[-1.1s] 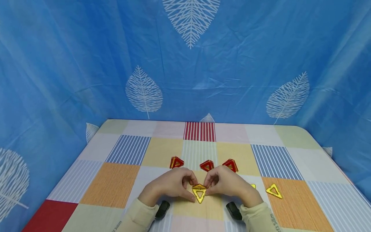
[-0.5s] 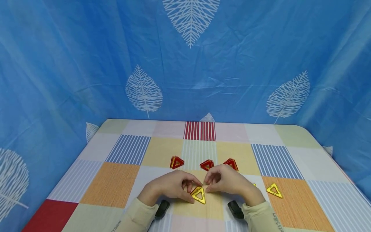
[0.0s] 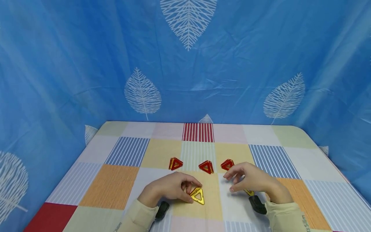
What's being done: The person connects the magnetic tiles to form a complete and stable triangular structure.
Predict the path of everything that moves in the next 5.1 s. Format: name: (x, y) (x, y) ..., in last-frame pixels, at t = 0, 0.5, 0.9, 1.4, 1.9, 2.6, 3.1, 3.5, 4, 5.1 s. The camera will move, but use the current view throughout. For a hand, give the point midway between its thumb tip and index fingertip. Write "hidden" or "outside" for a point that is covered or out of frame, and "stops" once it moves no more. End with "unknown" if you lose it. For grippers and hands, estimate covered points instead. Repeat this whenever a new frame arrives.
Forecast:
yellow triangular magnetic tile: (249, 192) (249, 192) (248, 191) (237, 190) (216, 191) (202, 194) (201, 191) (200, 189) stops
right hand: (229, 186) (253, 188) (252, 191) (242, 190) (220, 192) (205, 195) (203, 195) stops

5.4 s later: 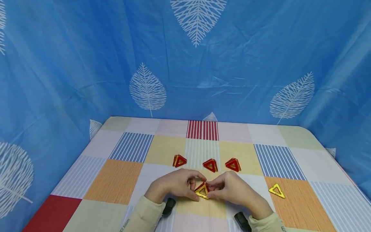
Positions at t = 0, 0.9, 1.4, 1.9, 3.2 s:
right hand: (207, 193) (263, 183) (281, 189) (277, 190) unknown

